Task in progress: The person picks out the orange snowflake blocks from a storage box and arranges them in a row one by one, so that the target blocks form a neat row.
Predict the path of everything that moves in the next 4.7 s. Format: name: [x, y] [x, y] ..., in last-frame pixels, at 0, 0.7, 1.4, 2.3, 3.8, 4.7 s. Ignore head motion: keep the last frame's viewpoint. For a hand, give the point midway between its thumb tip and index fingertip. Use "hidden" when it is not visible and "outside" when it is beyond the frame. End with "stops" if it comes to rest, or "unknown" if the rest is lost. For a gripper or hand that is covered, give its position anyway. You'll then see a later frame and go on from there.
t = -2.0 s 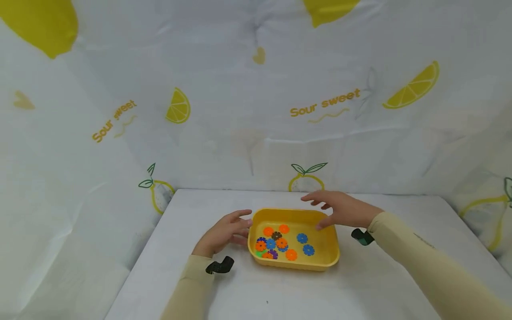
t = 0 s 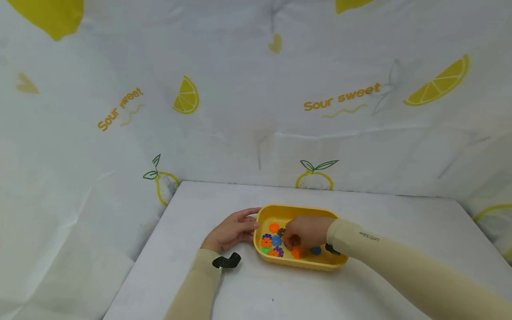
orange snowflake block: [297, 252] [302, 254] [299, 252] [296, 239] [365, 236] [359, 241]
right hand: [301, 256] [300, 254] [302, 257] [301, 246] [369, 240] [362, 245]

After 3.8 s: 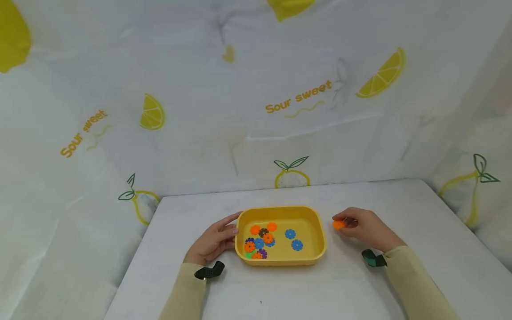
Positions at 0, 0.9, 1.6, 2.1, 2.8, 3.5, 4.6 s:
right hand: [342, 227] [338, 233] [338, 233] [338, 224] [281, 222] [271, 237] [269, 240]

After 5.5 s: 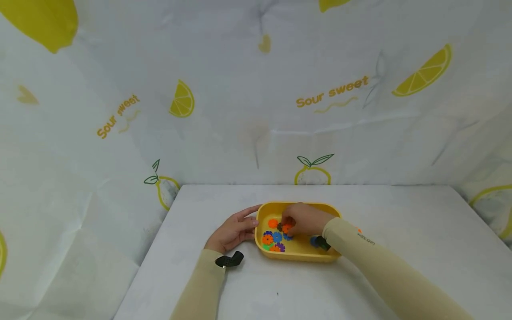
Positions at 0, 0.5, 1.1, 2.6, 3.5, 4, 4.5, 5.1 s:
orange snowflake block: [286, 228] [296, 216] [333, 210] [367, 230] stops
right hand: [290, 232] [302, 221] [339, 214] [373, 235] [371, 235] [361, 224] [302, 218] [294, 227]

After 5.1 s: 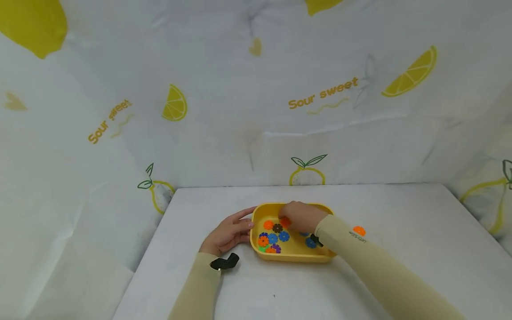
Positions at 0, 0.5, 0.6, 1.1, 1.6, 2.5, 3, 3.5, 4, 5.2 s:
orange snowflake block: [286, 222] [287, 225] [287, 226] [290, 225] [304, 217] [355, 217] [372, 226] [373, 229] stops
right hand: [289, 226] [291, 231] [292, 232] [294, 230] [308, 221] [360, 219] [378, 229] [379, 232] [380, 233] [347, 212]

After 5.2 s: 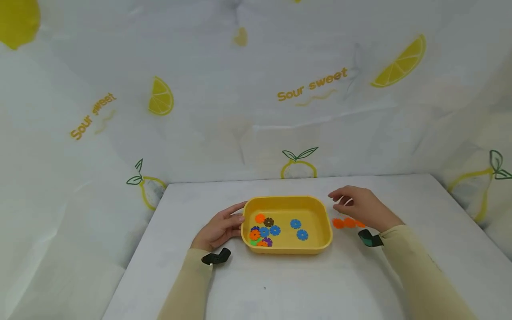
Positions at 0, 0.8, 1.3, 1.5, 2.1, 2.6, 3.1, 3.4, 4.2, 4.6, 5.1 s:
orange snowflake block: [260, 219] [260, 219] [259, 215] [258, 216] [258, 216] [257, 216] [256, 218] [256, 218] [256, 217] [263, 213] [295, 207]
right hand: [338, 204] [265, 217] [260, 221] [261, 219] [261, 219] [261, 218] [259, 217] [259, 217] [258, 218] [265, 218] [297, 212]

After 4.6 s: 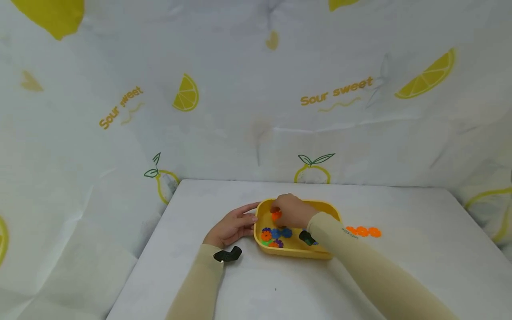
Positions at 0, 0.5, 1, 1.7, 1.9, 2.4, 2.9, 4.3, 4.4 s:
orange snowflake block: [276, 215] [310, 212] [351, 213] [384, 224] [389, 225] [390, 229] [389, 230] hidden hidden
right hand: [279, 220] [313, 216] [355, 215] [389, 228] [393, 229] [394, 233] [393, 233] [341, 205] [325, 205]

